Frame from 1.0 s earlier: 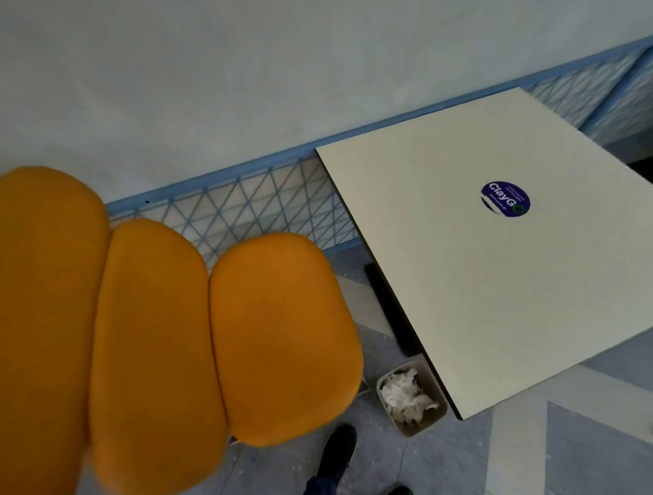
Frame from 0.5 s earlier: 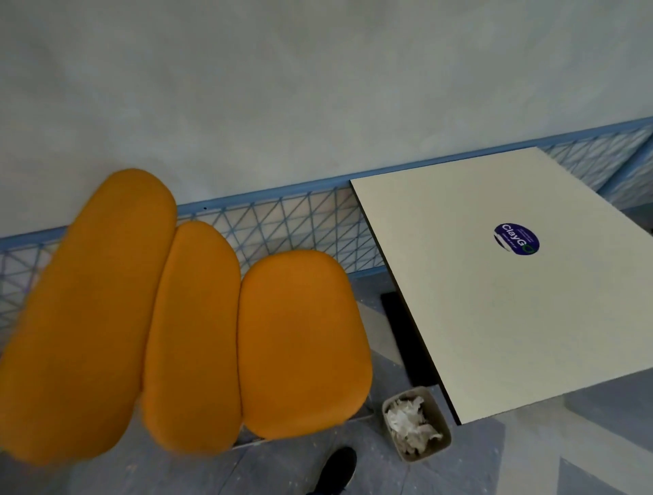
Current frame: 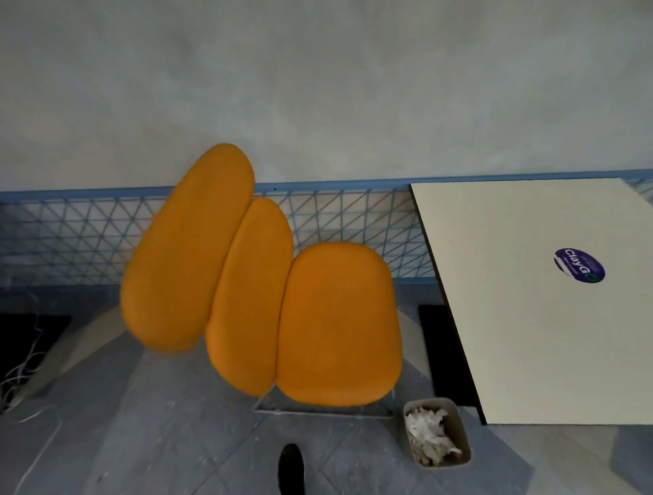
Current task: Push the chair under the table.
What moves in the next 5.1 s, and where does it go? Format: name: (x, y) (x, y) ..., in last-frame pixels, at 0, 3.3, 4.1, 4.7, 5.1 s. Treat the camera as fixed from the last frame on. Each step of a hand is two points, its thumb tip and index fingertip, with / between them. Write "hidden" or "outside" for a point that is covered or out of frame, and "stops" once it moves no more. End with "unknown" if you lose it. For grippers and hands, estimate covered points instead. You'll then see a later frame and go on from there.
orange padded chair: (265, 301) (265, 301) (267, 279) (284, 280) (315, 283)

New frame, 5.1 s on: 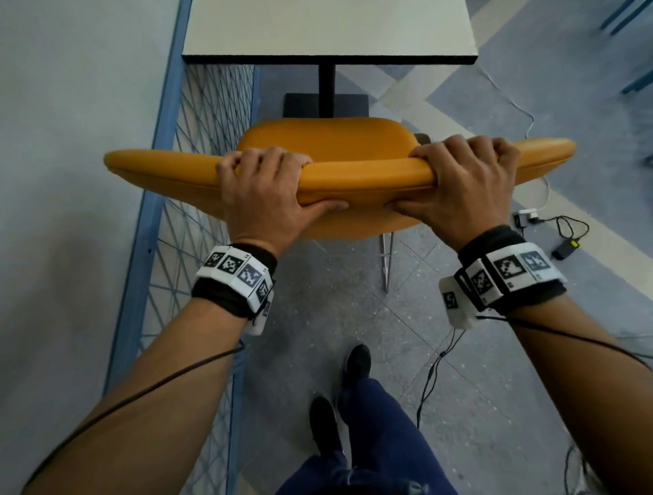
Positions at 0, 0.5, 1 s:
orange padded chair: (342, 186) (336, 119) (339, 86)
left hand: (347, 199)/(301, 167) (337, 83)/(296, 61) (335, 26)/(296, 6)
right hand: (393, 201)/(421, 159) (375, 88)/(401, 54) (369, 24)/outside

